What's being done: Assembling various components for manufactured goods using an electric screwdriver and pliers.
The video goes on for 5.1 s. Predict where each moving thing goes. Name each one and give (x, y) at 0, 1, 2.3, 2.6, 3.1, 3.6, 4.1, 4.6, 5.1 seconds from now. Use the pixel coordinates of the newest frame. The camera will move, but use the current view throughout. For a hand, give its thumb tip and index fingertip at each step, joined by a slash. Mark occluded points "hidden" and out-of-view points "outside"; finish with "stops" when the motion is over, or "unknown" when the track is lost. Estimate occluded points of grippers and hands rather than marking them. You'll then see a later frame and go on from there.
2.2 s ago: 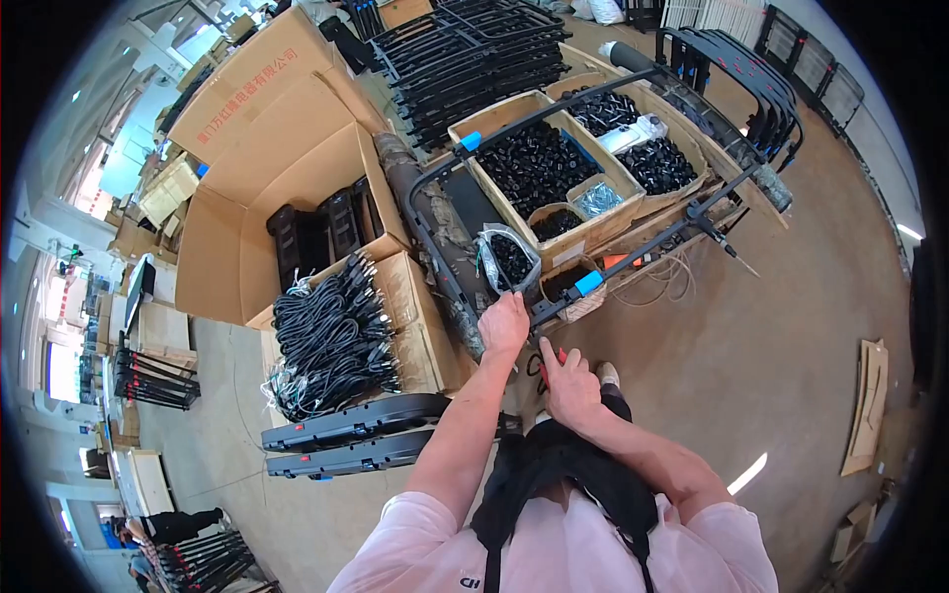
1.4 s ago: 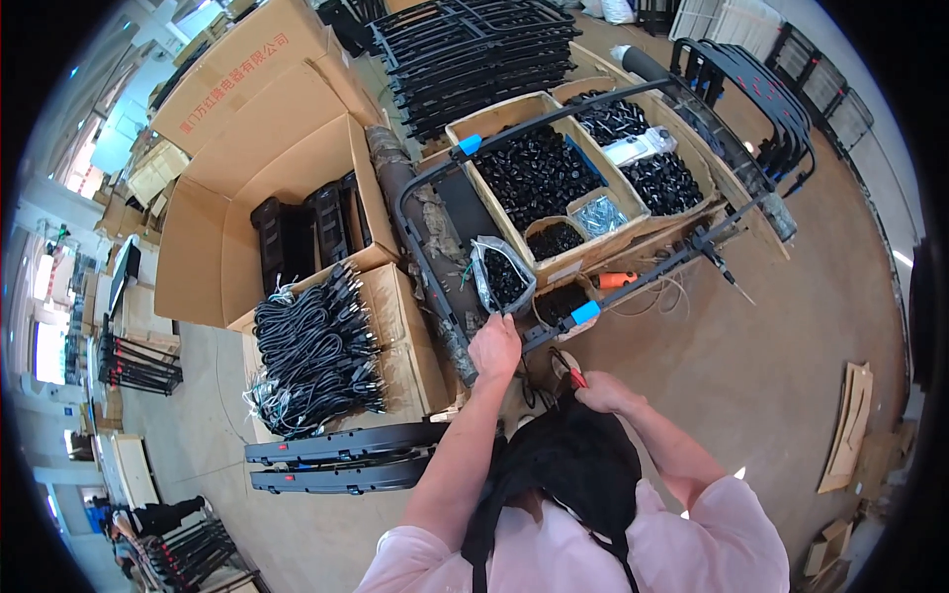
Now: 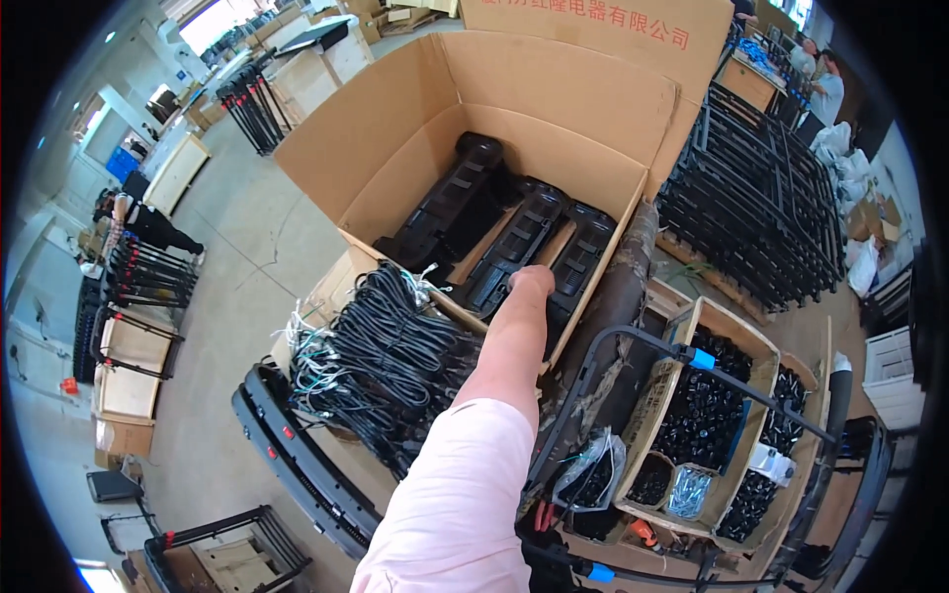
black vented plastic cover: (513, 249) (646, 251) (582, 431) (576, 435) (583, 427) stops
orange power screwdriver: (644, 531) (644, 531) (644, 531) (644, 531) (644, 531) (644, 531) (644, 531) (640, 529) (653, 549)
left hand: (542, 289)/(539, 285) (614, 307)/(652, 303) (521, 499)/(513, 475) (518, 498)/(513, 473) (640, 526)/(637, 519) (568, 510)/(593, 513) (570, 510)/(576, 509) (595, 514)/(587, 511) (606, 518)/(601, 522)
right hand: outside/(614, 592) (667, 465)/(671, 438) (560, 492)/(567, 490) (570, 497)/(581, 484) (696, 574)/(690, 571) outside (612, 560)/(607, 558) (631, 512)/(625, 512) (654, 537)/(647, 538)

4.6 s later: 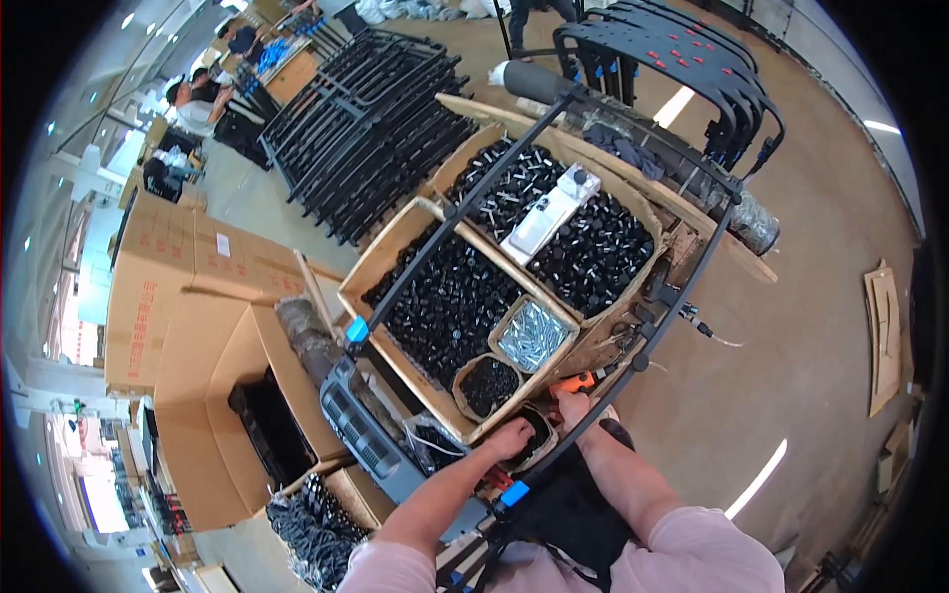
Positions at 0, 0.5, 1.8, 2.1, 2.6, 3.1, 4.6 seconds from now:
orange power screwdriver: (575, 384) (597, 382) (582, 429) (567, 437) (540, 455) (452, 508) (344, 470)
handful of small black screws: hidden (519, 443) (487, 444) (501, 466) (498, 468) (446, 492) hidden
left hand: (531, 430)/(531, 433) (527, 429)/(532, 433) (472, 436)/(481, 427) (483, 459)/(492, 449) (474, 458)/(485, 451) (415, 482)/(428, 480) (398, 478)/(388, 471)
right hand: (554, 387)/(554, 393) (587, 374)/(585, 382) (560, 451)/(546, 402) (547, 459)/(528, 414) (524, 477)/(499, 437) (450, 520)/(420, 494) (349, 488)/(332, 465)

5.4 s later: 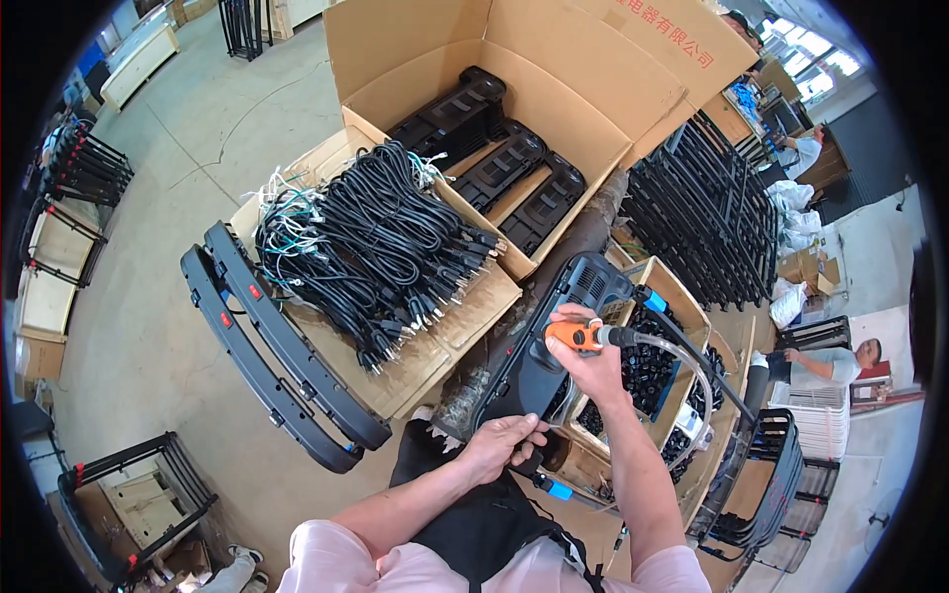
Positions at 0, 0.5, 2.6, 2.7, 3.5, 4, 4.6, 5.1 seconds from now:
orange power screwdriver: (578, 335) (602, 470) (582, 521) (582, 521) (553, 502) (538, 495) (567, 493) (564, 458)
handful of small black screws: hidden (511, 452) (500, 488) (500, 487) (497, 480) (486, 482) (491, 465) (502, 454)
left hand: (529, 416)/(541, 428) (513, 421)/(531, 429) (506, 466)/(513, 475) (507, 466)/(514, 475) (497, 455)/(510, 462) (486, 458)/(500, 465) (494, 438)/(505, 446) (497, 428)/(516, 436)
right hand: (553, 344)/(561, 315) (577, 477)/(599, 442) (553, 524)/(569, 497) (553, 524)/(570, 497) (529, 505)/(541, 476) (514, 494)/(520, 474) (536, 499)/(555, 464) (535, 462)/(554, 427)

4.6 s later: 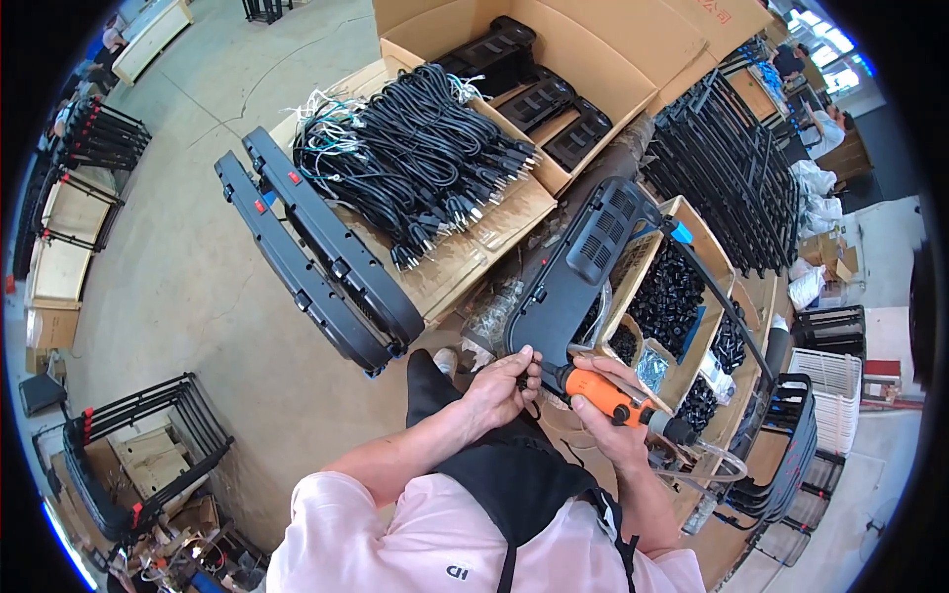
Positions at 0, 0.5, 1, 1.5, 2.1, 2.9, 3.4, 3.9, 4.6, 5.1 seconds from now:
orange power screwdriver: (608, 397) (604, 359) (573, 324) (568, 326) (647, 339) (735, 251) (710, 216) (706, 213) (719, 209) (700, 189)
handful of small black screws: (522, 381) (534, 369) hidden hidden (557, 327) (659, 274) (646, 281) (644, 270) (644, 235) (650, 237)
left hand: (527, 351)/(537, 360) (530, 341)/(549, 350) (537, 358)/(546, 370) (525, 345)/(534, 354) (558, 294)/(570, 305) (654, 248)/(667, 257) (648, 259)/(657, 266) (648, 247)/(655, 254) (638, 210)/(647, 214) (645, 214)/(658, 217)
right hand: (575, 404)/(595, 364) (575, 362)/(593, 325) (545, 330)/(556, 298) (538, 332)/(545, 305) (617, 346)/(641, 305) (718, 247)/(727, 228) (695, 214)/(701, 200) (688, 214)/(692, 202) (702, 208)/(706, 189) (683, 189)/(688, 171)

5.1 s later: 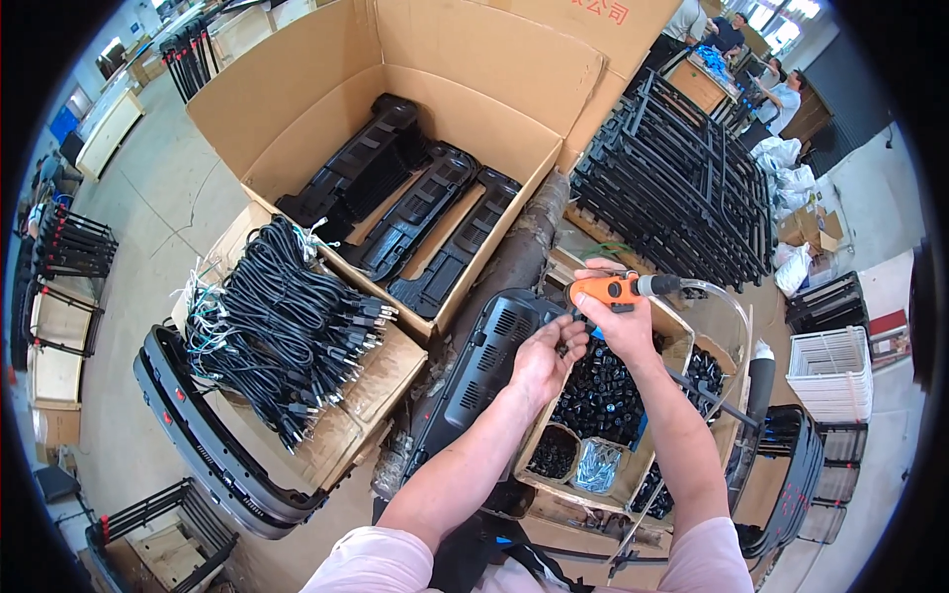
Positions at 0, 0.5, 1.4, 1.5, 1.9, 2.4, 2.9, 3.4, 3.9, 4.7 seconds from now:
orange power screwdriver: (608, 289) (588, 274) (596, 308) (594, 308) (577, 308) (539, 293) (533, 285) (643, 452) (671, 583) (648, 429)
handful of small black screws: (562, 347) (549, 376) (525, 343) (525, 344) (520, 350) (532, 419) (509, 456) hidden hidden hidden
left hand: (552, 321)/(571, 319) (547, 345)/(564, 347) (508, 316)/(521, 318) (507, 315)/(519, 317) (501, 323)/(520, 322) (529, 395)/(545, 394) (507, 436)/(523, 436) (511, 477)/(524, 483) (528, 502)/(516, 488) (566, 404)/(567, 393)
right hand: (582, 298)/(591, 266) (559, 290)/(565, 272) (564, 324)/(572, 282) (561, 326)/(569, 283) (541, 324)/(549, 282) (501, 313)/(507, 287) (498, 310)/(503, 286) (606, 470)/(637, 427) (661, 579)/(689, 556) (643, 428)/(655, 417)

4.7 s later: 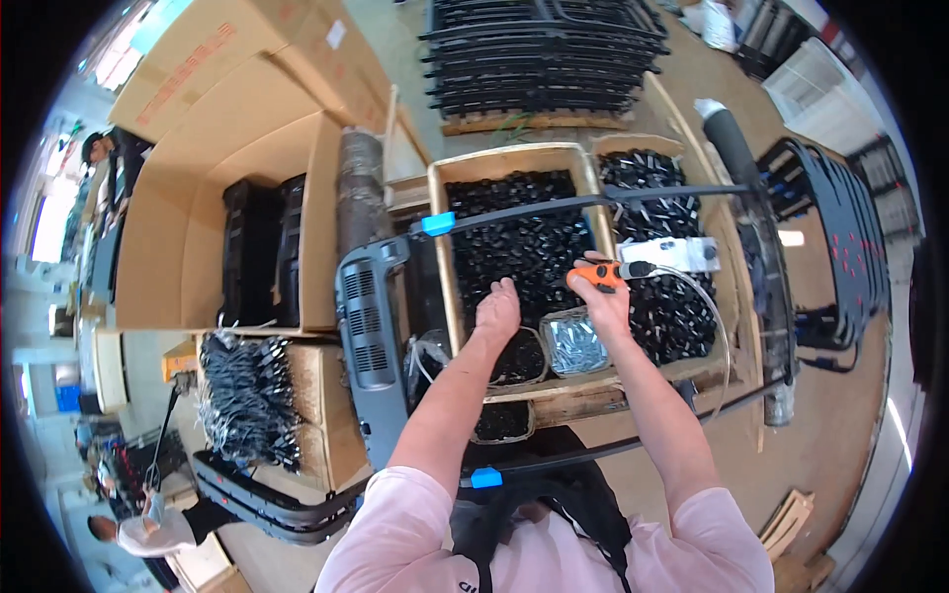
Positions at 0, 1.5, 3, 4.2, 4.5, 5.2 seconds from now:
black tube frame with blue clips: (564, 460) (595, 464) (561, 434) outside outside (282, 523)
black vented plastic cover: (371, 351) (371, 351) (388, 363) (109, 494) (197, 545) (318, 480)
orange power screwdriver: (601, 273) (669, 502) (570, 413) stops
left hand: (511, 300)/(506, 290) (552, 459)/(526, 449) (507, 456)/(520, 441) outside (255, 578)/(255, 566) (269, 487)/(261, 481)
right hand: (575, 280)/(589, 259) (682, 485)/(677, 479) (546, 184)/(565, 175) unknown

